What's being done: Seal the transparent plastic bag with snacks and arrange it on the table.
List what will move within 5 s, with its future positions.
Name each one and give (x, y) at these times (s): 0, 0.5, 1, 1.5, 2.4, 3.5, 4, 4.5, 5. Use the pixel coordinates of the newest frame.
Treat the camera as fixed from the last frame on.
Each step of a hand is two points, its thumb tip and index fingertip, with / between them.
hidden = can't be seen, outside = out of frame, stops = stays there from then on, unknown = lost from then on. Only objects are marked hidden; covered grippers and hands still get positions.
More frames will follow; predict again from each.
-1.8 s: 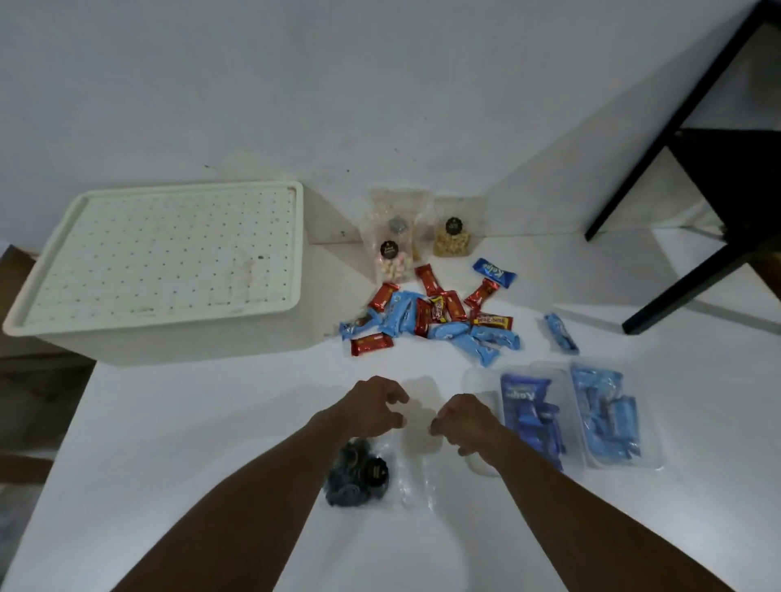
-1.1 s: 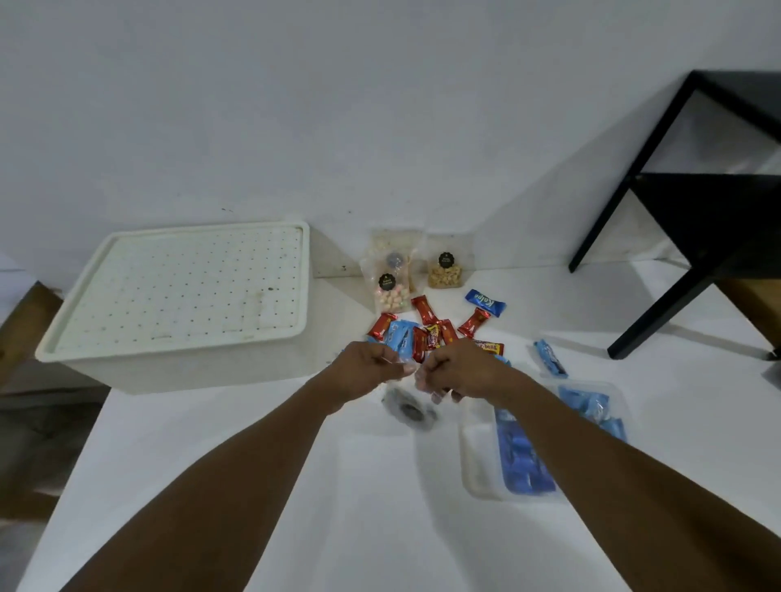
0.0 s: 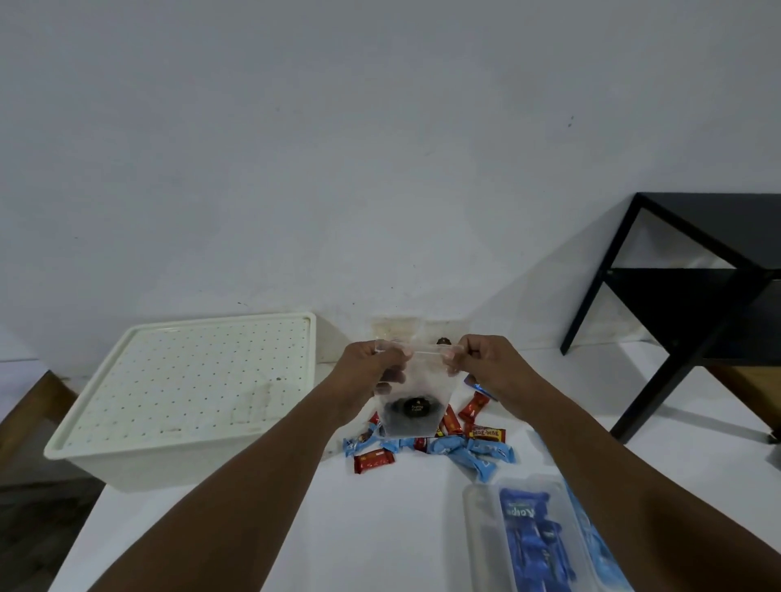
clear bag of dark snacks: (414, 398) (417, 394) (415, 395) (401, 396) (411, 415) (442, 364) (447, 358) (443, 366) (443, 366)
left hand: (410, 354)/(408, 360) (407, 347)/(408, 353) (398, 342)/(402, 350) (401, 342)/(396, 346) (408, 367)/(410, 377) (429, 355)/(436, 346) (435, 342)/(437, 333) (415, 350)/(419, 344) (329, 363)/(327, 353)
right hand: (443, 352)/(450, 367) (431, 350)/(440, 359) (426, 341)/(429, 355) (430, 339)/(423, 348) (428, 356)/(425, 356) (462, 325)/(470, 323) (457, 337)/(452, 335) (455, 328)/(452, 326) (357, 344)/(355, 346)

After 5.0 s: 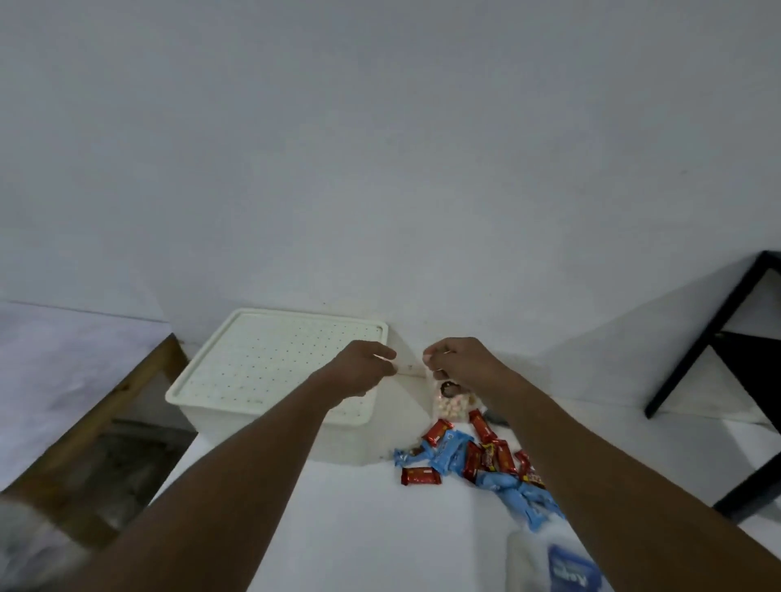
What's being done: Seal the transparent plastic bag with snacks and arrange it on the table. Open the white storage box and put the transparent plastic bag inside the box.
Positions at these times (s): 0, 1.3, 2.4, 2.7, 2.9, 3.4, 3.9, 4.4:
white perforated box lid: (283, 360) (322, 375) (308, 569) outside outside stops
left hand: (397, 370)/(397, 361) (232, 372)/(222, 353) outside outside outside (389, 470)/(392, 455) (446, 411)/(446, 397) (457, 407)/(457, 394)
right hand: (425, 358)/(423, 359) (336, 366)/(353, 356) outside outside outside/(352, 590) (441, 459)/(439, 464) (514, 406)/(516, 401) (506, 411)/(505, 402)

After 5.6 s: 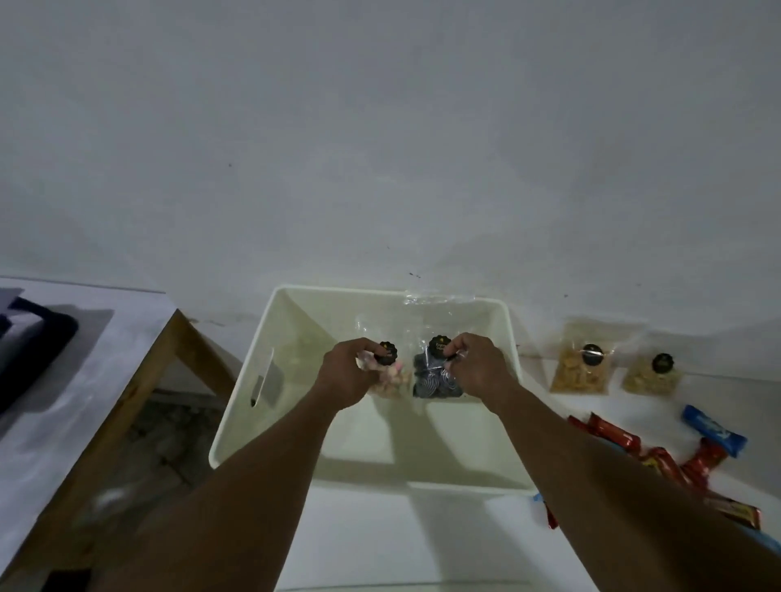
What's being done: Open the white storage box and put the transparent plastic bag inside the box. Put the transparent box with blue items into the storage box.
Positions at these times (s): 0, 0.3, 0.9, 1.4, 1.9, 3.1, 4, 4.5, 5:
clear bag of dark snacks: (436, 360) (440, 363) (456, 365) stops
clear bag of pink snacks: (388, 365) (403, 360) stops
clear bag of orange stick snacks: (586, 364) (586, 364) (586, 364) (586, 364) (594, 363) (398, 372) (399, 404) stops
small clear bag of yellow snacks: (655, 371) (655, 371) (655, 371) (655, 371) (651, 373) (460, 361) (448, 395) stops
left hand: (384, 378)/(386, 356) (394, 370)/(402, 355) (468, 357)/(471, 351) (624, 397)/(625, 386) (595, 389)/(600, 370) (389, 382)/(399, 363) (460, 387)/(460, 378) outside outside
right hand: (455, 366)/(447, 358) (453, 366)/(453, 352) (533, 351)/(524, 348) (716, 410)/(710, 399) (658, 388)/(657, 372) (482, 371)/(470, 362) (556, 402)/(539, 401) outside outside

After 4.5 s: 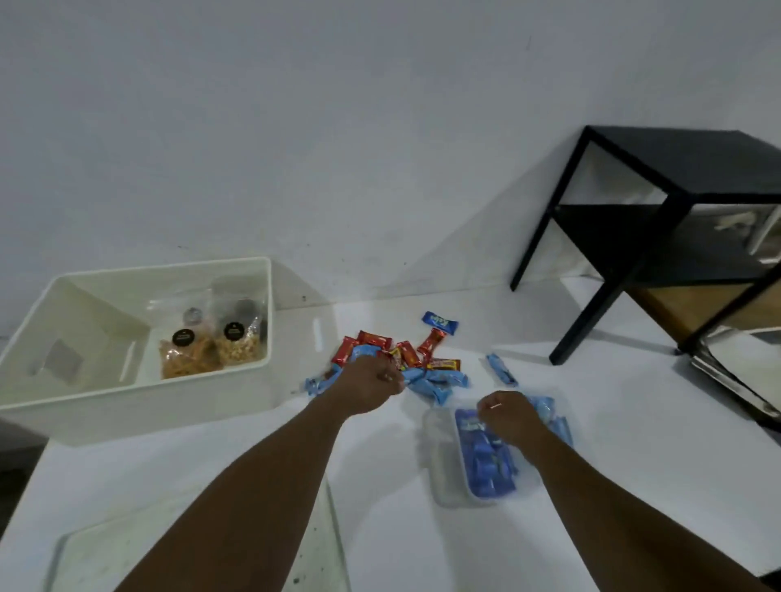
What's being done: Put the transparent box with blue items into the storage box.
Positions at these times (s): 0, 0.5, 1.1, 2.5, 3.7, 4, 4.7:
clear container of dark blue packets: (484, 455) (471, 455) (448, 441) (444, 336) (112, 346) (116, 360) (111, 362)
clear container of light blue packets: (550, 419) (550, 419) (550, 419) (462, 384) (109, 382) (114, 396) hidden
left hand: (402, 388)/(401, 387) (476, 467)/(472, 456) (436, 456)/(446, 443) (449, 363)/(444, 325) (70, 356)/(77, 327) (87, 366)/(86, 348) (267, 303)/(270, 286)
right hand: (485, 415)/(479, 418) (517, 442)/(515, 442) (493, 441)/(491, 438) (479, 345)/(479, 335) (126, 341)/(127, 327) (123, 357)/(129, 344) (316, 306)/(314, 302)

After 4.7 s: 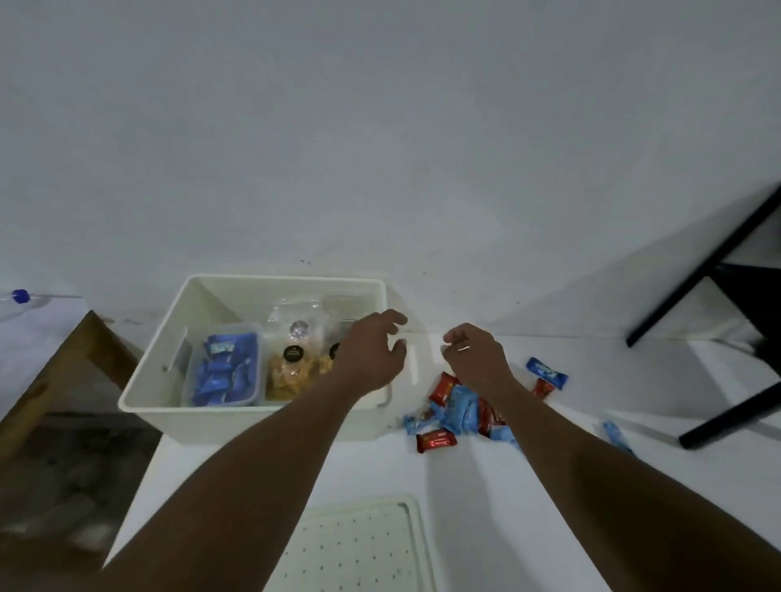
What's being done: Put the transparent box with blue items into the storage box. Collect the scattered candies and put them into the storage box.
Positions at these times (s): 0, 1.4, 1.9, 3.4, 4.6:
handful of blue and red candies: (444, 413) (466, 402) (449, 314) hidden (331, 392)
handful of blue, red and yellow candies: (498, 424) (520, 407) (490, 322) hidden (355, 388)
few dark and light blue candy bars: (547, 372) (547, 372) (547, 372) (547, 372) (524, 387)
left hand: (401, 343)/(404, 324) (477, 414)/(470, 403) (450, 327)/(441, 312) (399, 351)/(409, 343) (503, 403)/(497, 377)
right hand: (445, 350)/(444, 345) (518, 423)/(518, 396) (483, 326)/(488, 317) (443, 360)/(440, 355) (534, 412)/(532, 353)

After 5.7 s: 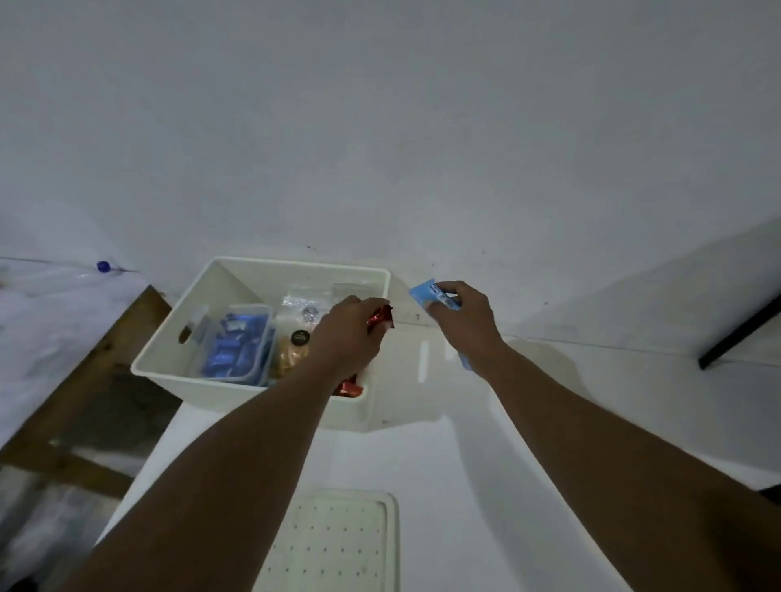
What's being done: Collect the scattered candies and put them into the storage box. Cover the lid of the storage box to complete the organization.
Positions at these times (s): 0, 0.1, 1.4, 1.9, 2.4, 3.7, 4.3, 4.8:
white perforated box lid: (332, 542) (332, 542) (332, 542) outside outside (246, 324) (241, 327) (244, 333)
pair of red candy bars: (379, 317) (337, 316) hidden hidden hidden hidden hidden hidden
few dark and light blue candy bars: (434, 299) (388, 301) hidden hidden hidden hidden hidden hidden
left hand: (385, 323)/(389, 303) (339, 323)/(348, 304) (234, 444)/(241, 429) outside outside (192, 342)/(175, 321) (226, 361)/(213, 330) (331, 419)/(327, 389)
right hand: (429, 303)/(431, 290) (379, 293)/(380, 283) (298, 470)/(295, 462) outside outside (347, 345)/(360, 334) (329, 371)/(347, 348) (369, 409)/(370, 399)

